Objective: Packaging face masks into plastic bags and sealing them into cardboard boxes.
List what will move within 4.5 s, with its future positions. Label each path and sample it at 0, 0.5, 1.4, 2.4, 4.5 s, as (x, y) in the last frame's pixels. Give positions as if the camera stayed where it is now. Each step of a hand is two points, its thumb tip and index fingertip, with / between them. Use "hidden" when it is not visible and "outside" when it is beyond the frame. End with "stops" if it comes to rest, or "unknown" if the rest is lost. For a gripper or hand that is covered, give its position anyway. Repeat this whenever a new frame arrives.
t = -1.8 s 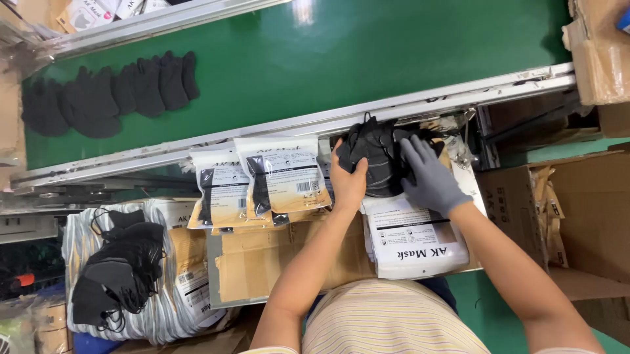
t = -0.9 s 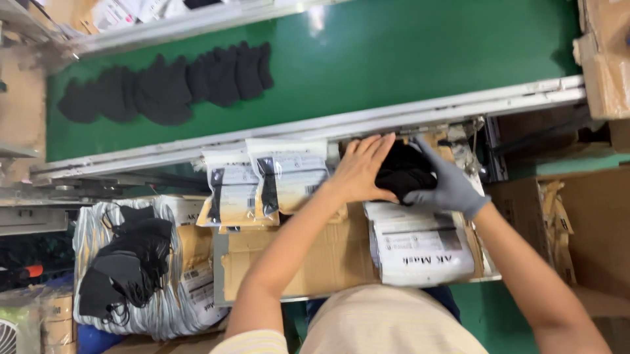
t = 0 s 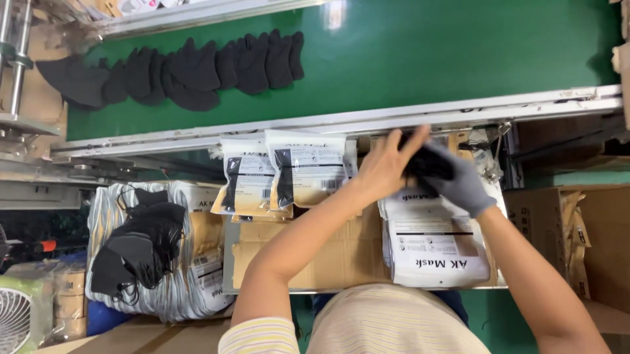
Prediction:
bundle of black face masks: (426, 164) (451, 156) (446, 206) hidden hidden
AK Mask plastic bag: (415, 193) (410, 163) (406, 177) (408, 244) (259, 186)
left hand: (411, 181)/(427, 125) (414, 203)/(419, 193) (439, 204)/(448, 183) (444, 212)/(442, 194) (217, 73)/(215, 69)
right hand: (428, 181)/(428, 141) (454, 186)/(455, 145) (436, 205)/(430, 191) (428, 231)/(422, 212) (526, 89)/(518, 95)

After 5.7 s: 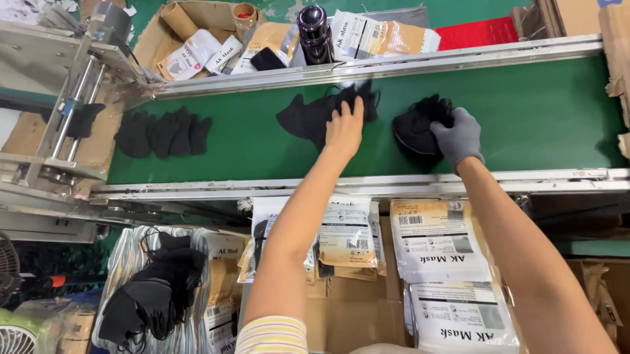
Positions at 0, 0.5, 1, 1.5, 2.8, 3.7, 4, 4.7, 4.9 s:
bundle of black face masks: (418, 126) (434, 135) (460, 197) (442, 247) (430, 239) (464, 232) (494, 256) (468, 290) (474, 264)
AK Mask plastic bag: (433, 241) (433, 241) (433, 241) (433, 241) (433, 241) (419, 226) (441, 230) (411, 257) (432, 256)
left hand: (356, 126)/(359, 98) (413, 121)/(399, 112) (413, 146)/(404, 148) (424, 262)/(398, 183) (414, 260)/(417, 196) (422, 262)/(421, 263) (429, 266)/(443, 258) (453, 283)/(458, 255) (469, 306)/(469, 273)
right hand: (430, 121)/(440, 114) (431, 145)/(452, 130) (476, 202)/(461, 178) (456, 246)/(487, 194) (421, 250)/(424, 209) (450, 251)/(447, 213) (471, 269)/(474, 235) (462, 273)/(457, 251) (465, 287)/(456, 275)

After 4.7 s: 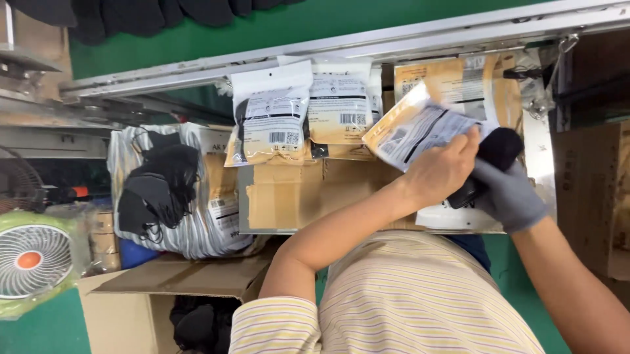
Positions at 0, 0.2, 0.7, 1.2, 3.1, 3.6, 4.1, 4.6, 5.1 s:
bundle of black face masks: (489, 162) (502, 135) hidden hidden hidden hidden hidden hidden hidden
AK Mask plastic bag: (418, 133) (446, 131) (421, 197) (355, 147) (319, 99) stops
single black face mask: hidden hidden hidden hidden (151, 203) (147, 200) (106, 224) outside outside
left hand: (469, 163)/(477, 131) (485, 185)/(490, 148) (457, 172)/(461, 168) (363, 96)/(360, 76) (158, 213)/(140, 213) (151, 198)/(157, 208) (101, 234)/(49, 249) outside outside
right hand: (480, 152)/(477, 128) (482, 168)/(472, 157) (453, 195)/(453, 169) (425, 159)/(422, 154) unknown

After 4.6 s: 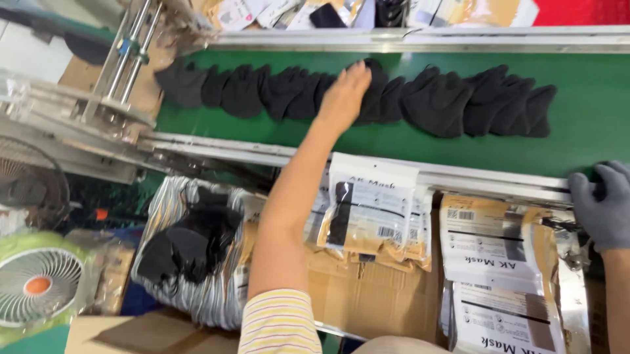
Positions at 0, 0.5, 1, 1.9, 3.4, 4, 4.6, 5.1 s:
bundle of black face masks: (448, 101) (448, 101) (429, 97) (592, 190) (462, 234) (509, 218) (494, 223) (511, 281)
AK Mask plastic bag: (487, 241) (487, 241) (487, 241) (487, 241) (487, 241) (487, 241) (461, 216) (464, 229)
left hand: (357, 90)/(366, 73) (367, 103)/(369, 89) (436, 135)/(450, 93) (568, 223)/(605, 190) (459, 264)/(479, 189) (457, 252)/(468, 237) (453, 259)/(458, 253) (486, 271)/(493, 260)
right hand: (579, 177)/(596, 173) (586, 170)/(615, 165) (476, 100)/(503, 96) (609, 203)/outside (482, 262)/(509, 205) (524, 239)/(534, 204) (491, 260)/(496, 220) (539, 301)/(534, 268)

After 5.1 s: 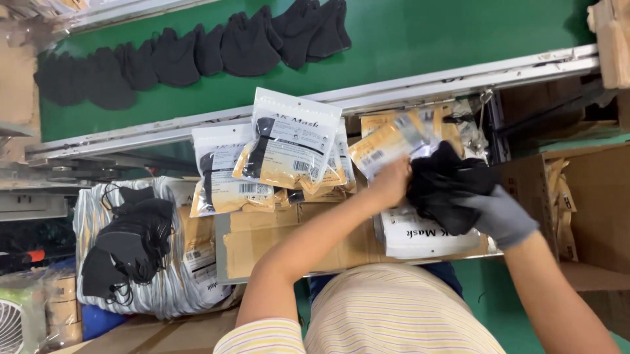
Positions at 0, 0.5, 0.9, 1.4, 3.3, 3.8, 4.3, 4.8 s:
bundle of black face masks: (448, 187) (459, 189) (440, 226) hidden hidden hidden hidden hidden
bundle of black face masks: (212, 51) (212, 51) (212, 51) (212, 51) (317, 26) (364, 26) (368, 19) (419, 33)
AK Mask plastic bag: (394, 152) (403, 153) (390, 239) (373, 227) (219, 181) stops
left hand: (417, 184)/(421, 172) (435, 185)/(443, 164) (440, 210)/(445, 179) (396, 210)/(395, 200) (194, 71)/(186, 48) (311, 54)/(305, 23) (343, 60)/(342, 28) (322, 53)/(320, 22)
right hand: (459, 193)/(451, 166) (450, 187)/(444, 169) (422, 251)/(414, 217) (414, 212)/(421, 177) unknown

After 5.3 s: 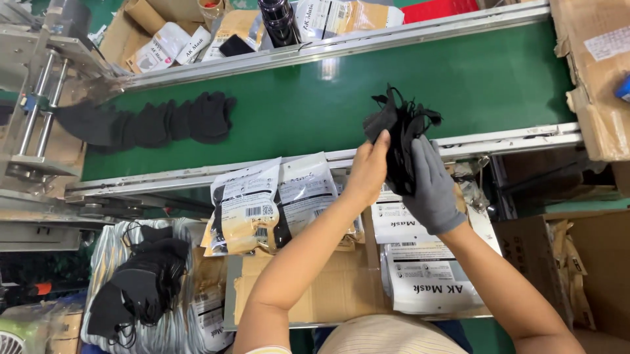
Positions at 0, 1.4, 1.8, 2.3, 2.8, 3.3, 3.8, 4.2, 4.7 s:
bundle of black face masks: (401, 138) (410, 187) (401, 201) (422, 191) (454, 190) (450, 216) (447, 207) hidden hidden
AK Mask plastic bag: (396, 218) (396, 218) (396, 218) (386, 187) (388, 211) (392, 203) (426, 227) (394, 287) (385, 305)
left hand: (385, 134)/(390, 140) (393, 205)/(394, 163) (387, 213)/(390, 160) (397, 230)/(398, 225) (420, 232)/(417, 225) (434, 213)/(431, 209) (451, 258)/(451, 232) (436, 283)/(431, 278) (421, 253)/(414, 248)
right hand: (390, 184)/(415, 140) (401, 215)/(411, 160) (395, 219)/(399, 181) (419, 212)/(412, 179) (452, 200)/(456, 175) (439, 216)/(434, 209) (445, 231)/(437, 226) (406, 298)/(399, 282) (427, 266)/(421, 255)

